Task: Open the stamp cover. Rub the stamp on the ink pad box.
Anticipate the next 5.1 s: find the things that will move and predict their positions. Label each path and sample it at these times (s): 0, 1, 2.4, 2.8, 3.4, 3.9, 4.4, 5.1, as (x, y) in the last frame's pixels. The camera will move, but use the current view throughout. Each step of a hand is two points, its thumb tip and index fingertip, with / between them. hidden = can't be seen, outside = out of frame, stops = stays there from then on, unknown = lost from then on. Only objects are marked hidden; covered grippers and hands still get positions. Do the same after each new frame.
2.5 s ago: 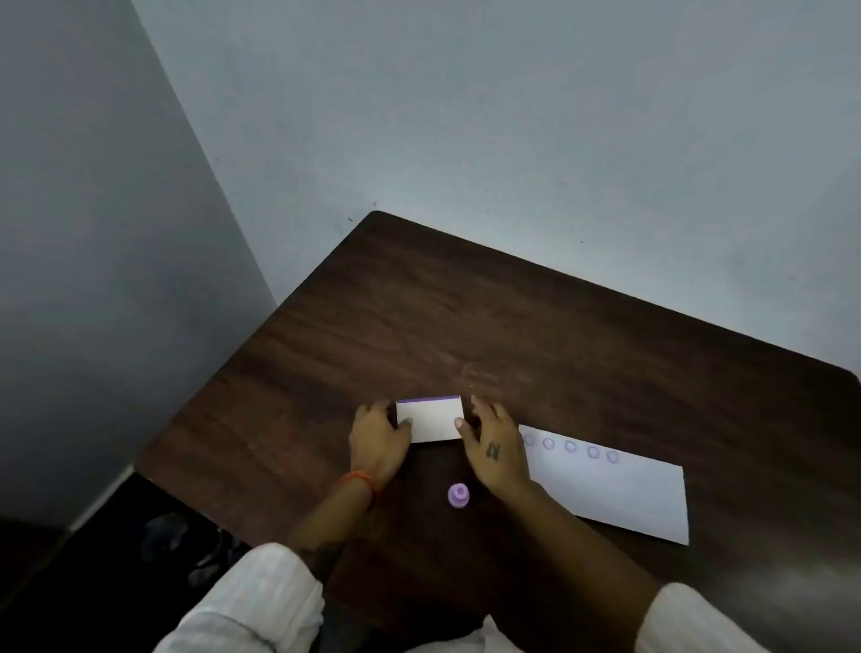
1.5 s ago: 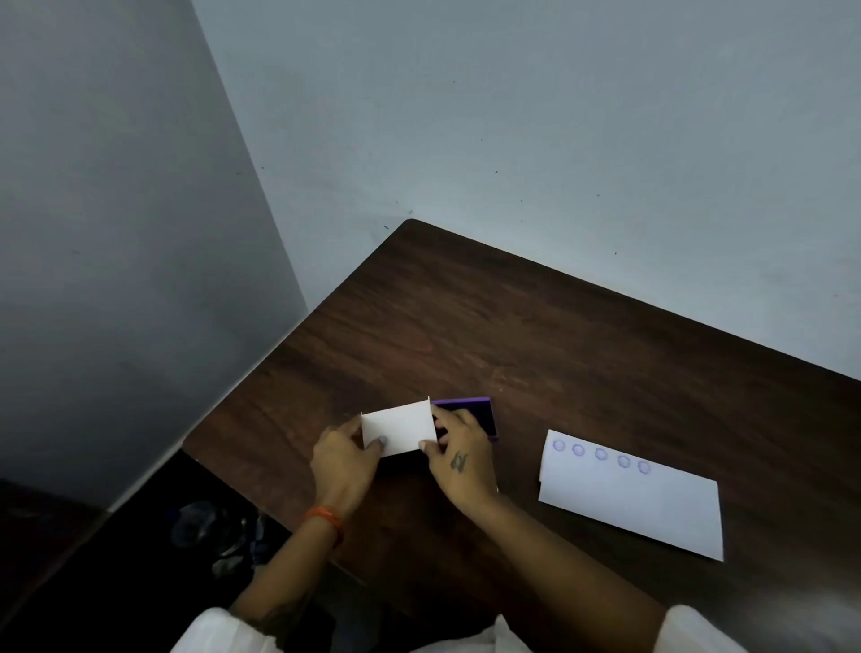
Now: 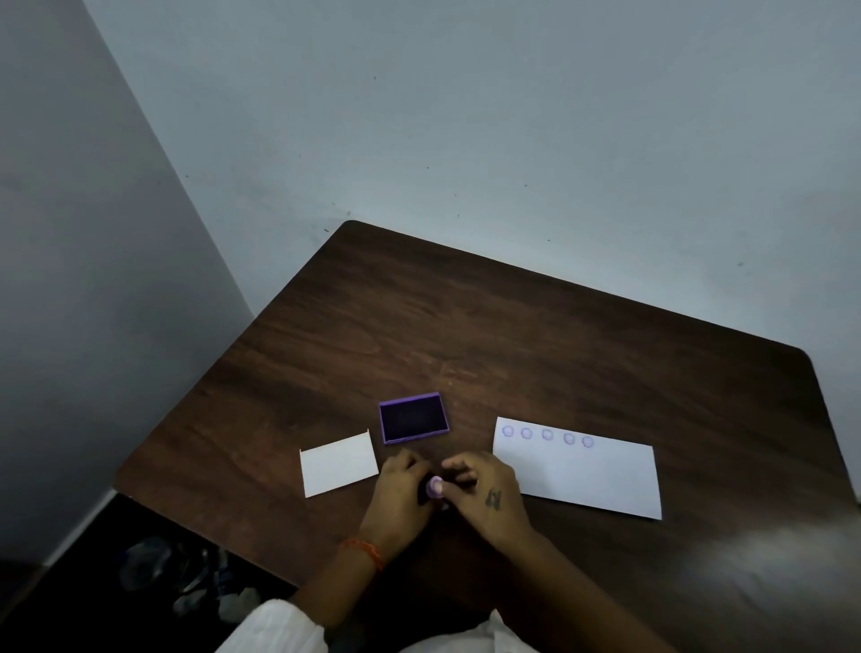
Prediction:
small purple stamp: (436, 486) (465, 451) (497, 428) (491, 422) (426, 410) (404, 424) (415, 417) (414, 418)
round purple stamp cover: (435, 491) (456, 452) (462, 478) stops
left hand: (442, 495)/(435, 471) (465, 469)/(458, 440) (467, 484)/(471, 465) (432, 450)/(426, 418) (400, 438)/(377, 388) stops
right hand: (430, 483)/(439, 464) (468, 444)/(465, 439) (503, 438)/(494, 426) (497, 430)/(489, 411) (425, 408)/(417, 399) (407, 423)/(391, 397) (419, 415)/(407, 400) (420, 412)/(402, 391)

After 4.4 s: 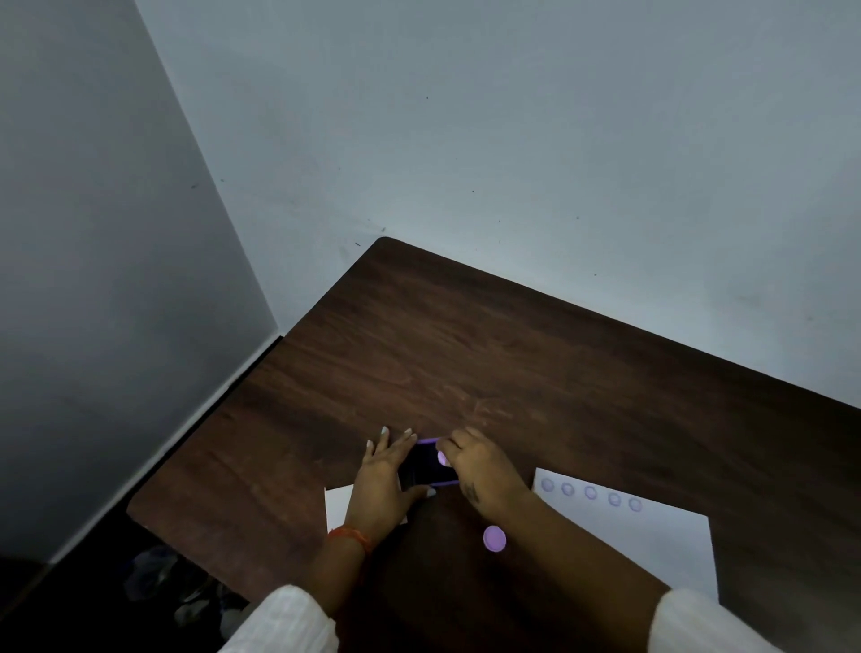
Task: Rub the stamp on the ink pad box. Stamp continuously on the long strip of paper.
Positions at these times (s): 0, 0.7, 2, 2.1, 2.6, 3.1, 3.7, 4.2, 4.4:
small purple stamp: (445, 456) (444, 457) (708, 525) (722, 530) (698, 511) (656, 510) (652, 511) stops
left hand: (431, 479)/(413, 423) (431, 480)/(414, 422) (601, 537)/(588, 468) (614, 546)/(604, 477) (629, 536)/(623, 476) (625, 539)/(618, 478) stops
right hand: (453, 459)/(440, 440) (454, 456)/(435, 430) (708, 536)/(688, 519) (722, 541)/(701, 522) (694, 509)/(695, 498) (654, 521)/(650, 491) (650, 519)/(645, 489) (647, 525)/(640, 491) (649, 526)/(641, 493)

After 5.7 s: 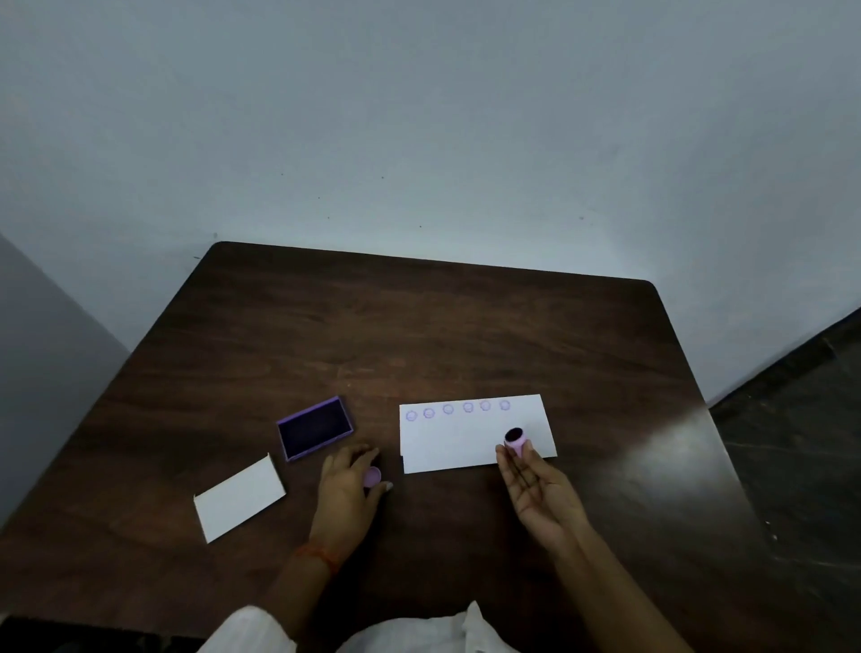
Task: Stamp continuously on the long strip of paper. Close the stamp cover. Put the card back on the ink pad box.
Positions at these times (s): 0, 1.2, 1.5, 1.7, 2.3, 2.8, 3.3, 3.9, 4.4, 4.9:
small purple stamp: (517, 440) (420, 443) (421, 444) (423, 443) (420, 436) (415, 439) (394, 434) (369, 446) stops
round purple stamp cover: (371, 477) (397, 449) (403, 447) (407, 446) (405, 437) (397, 442) (379, 440) (368, 452) stops
left hand: (388, 482)/(377, 444) (413, 461)/(410, 425) (412, 465)/(407, 425) (412, 465)/(409, 436) (410, 457)/(408, 427) (402, 460)/(400, 435) (375, 464)/(361, 428) (345, 473)/(335, 446) (214, 479)/(192, 456) (222, 513)/(201, 501)
right hand: (517, 445)/(507, 441) (413, 446)/(412, 427) (414, 448)/(410, 427) (412, 446)/(407, 433) (425, 427)/(418, 428) (409, 437)/(404, 432) (375, 443)/(377, 430) (355, 447)/(361, 432) (254, 457)/(273, 423) (265, 493)/(271, 458)

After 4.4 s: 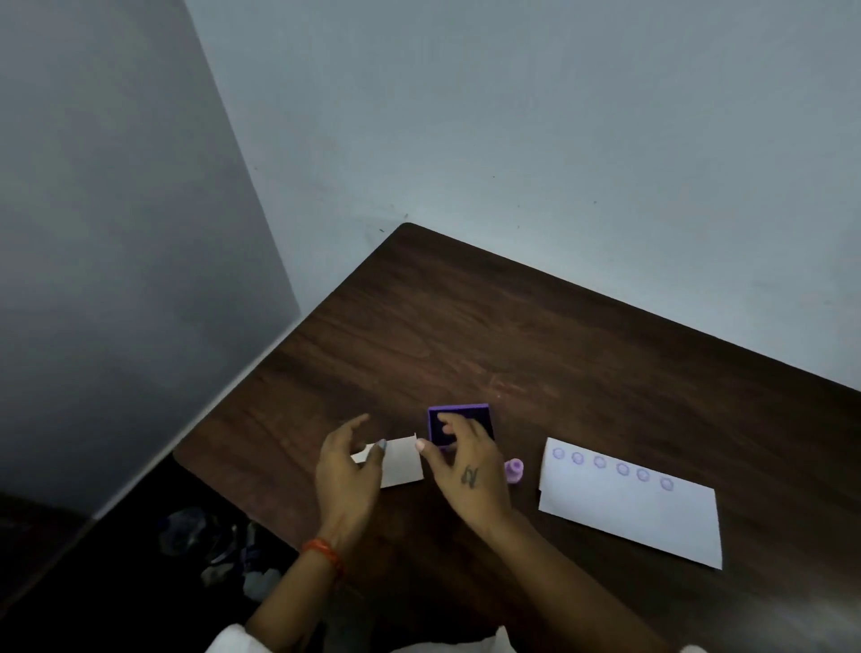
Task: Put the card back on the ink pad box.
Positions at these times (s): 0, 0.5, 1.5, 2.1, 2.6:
white card: (389, 463) (387, 461) (465, 426) (464, 432) (463, 432)
left hand: (379, 441)/(366, 412) (370, 471)/(353, 452) (449, 438)/(429, 414) (451, 445)/(429, 419) (439, 435)/(430, 420)
right hand: (419, 437)/(437, 410) (408, 470)/(418, 438) (491, 427)/(496, 411) (487, 432)/(496, 414) (484, 433)/(493, 416)

